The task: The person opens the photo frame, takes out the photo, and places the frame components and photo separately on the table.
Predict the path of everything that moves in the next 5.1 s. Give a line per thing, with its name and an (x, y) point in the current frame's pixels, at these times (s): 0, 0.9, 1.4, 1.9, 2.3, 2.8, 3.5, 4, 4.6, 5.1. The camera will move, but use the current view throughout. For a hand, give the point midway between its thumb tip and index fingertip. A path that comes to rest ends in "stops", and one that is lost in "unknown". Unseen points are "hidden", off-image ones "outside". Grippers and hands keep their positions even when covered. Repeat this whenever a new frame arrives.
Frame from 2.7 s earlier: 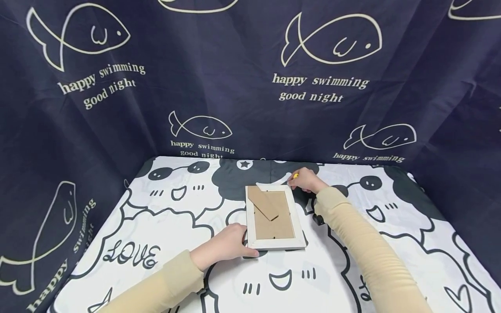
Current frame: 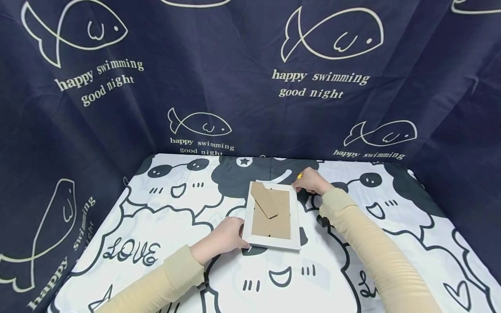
yellow and black screwdriver: (301, 177) (307, 181) (311, 183) (316, 188) (320, 191) (323, 196) (325, 202) (325, 205) (327, 206) (333, 199)
left hand: (252, 241) (247, 236) (247, 230) (246, 228) (245, 225) (246, 221) (246, 216) (245, 214) stops
right hand: (301, 188) (307, 192) (312, 196) (315, 200) (318, 202) (321, 207) (322, 212) (323, 215) (323, 216) (327, 206)

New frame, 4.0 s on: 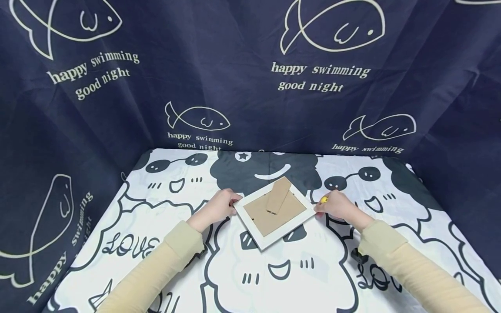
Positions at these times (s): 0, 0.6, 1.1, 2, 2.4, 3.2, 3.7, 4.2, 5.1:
yellow and black screwdriver: (324, 200) (326, 201) (332, 194) (351, 193) (328, 198) (308, 201) (307, 203) (301, 177) (305, 165)
right hand: (322, 210) (322, 211) (326, 201) (358, 192) (338, 196) (323, 200) (316, 201) (305, 172) (311, 156)

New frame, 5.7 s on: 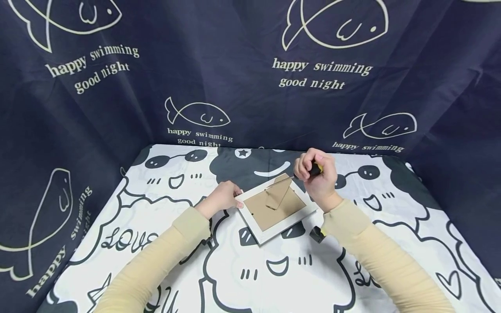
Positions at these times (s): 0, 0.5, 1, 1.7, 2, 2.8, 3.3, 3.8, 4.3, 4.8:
yellow and black screwdriver: (311, 170) (312, 164) (313, 153) (302, 159) (301, 165) (294, 173) stops
left hand: (247, 202) (245, 204) (240, 210) (250, 225) (252, 231) (258, 240) (258, 243) (258, 242) (258, 241) (256, 236)
right hand: (317, 163) (314, 156) (309, 153) (297, 163) (298, 169) (291, 177) (289, 175) (289, 176) (290, 176) (294, 176)

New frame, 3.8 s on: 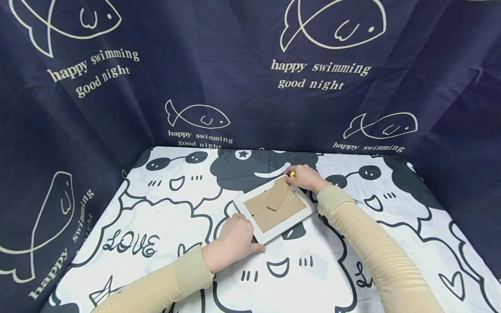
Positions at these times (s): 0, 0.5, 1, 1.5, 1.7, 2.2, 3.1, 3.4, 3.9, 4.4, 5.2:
yellow and black screwdriver: (293, 174) (293, 173) (296, 174) (302, 174) (303, 175) (309, 179) (314, 185) stops
left hand: (259, 243) (258, 242) (256, 237) (254, 229) (257, 229) (254, 227) (245, 223) (244, 218) (242, 215) stops
right hand: (289, 176) (290, 176) (294, 177) (300, 179) (302, 180) (309, 184) (313, 195) stops

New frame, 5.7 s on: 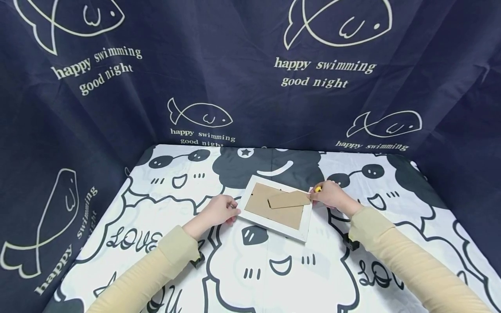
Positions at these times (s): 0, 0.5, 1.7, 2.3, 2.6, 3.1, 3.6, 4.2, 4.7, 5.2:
yellow and black screwdriver: (319, 189) (323, 192) (326, 194) (334, 193) (344, 183) (351, 161) (343, 170) (312, 187) (307, 193) (308, 201)
left hand: (244, 211) (243, 206) (245, 201) (246, 204) (248, 206) (251, 205) (251, 203) (251, 200) stops
right hand: (316, 197) (319, 202) (322, 204) (325, 198) (330, 180) (355, 144) (360, 161) (326, 186) (317, 193) (322, 203)

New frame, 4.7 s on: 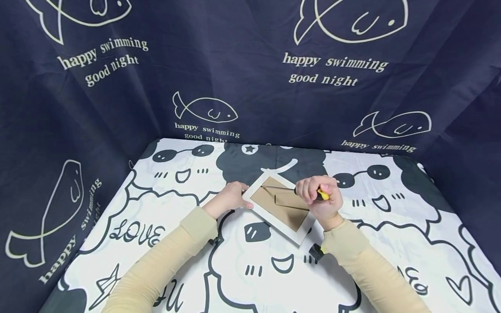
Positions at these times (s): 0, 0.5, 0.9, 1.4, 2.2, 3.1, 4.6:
yellow and black screwdriver: (313, 193) (315, 201) (319, 202) (318, 203) (299, 174) (261, 130) (306, 157)
right hand: (324, 193) (329, 203) (334, 206) (333, 207) (306, 169) (263, 116) (319, 148)

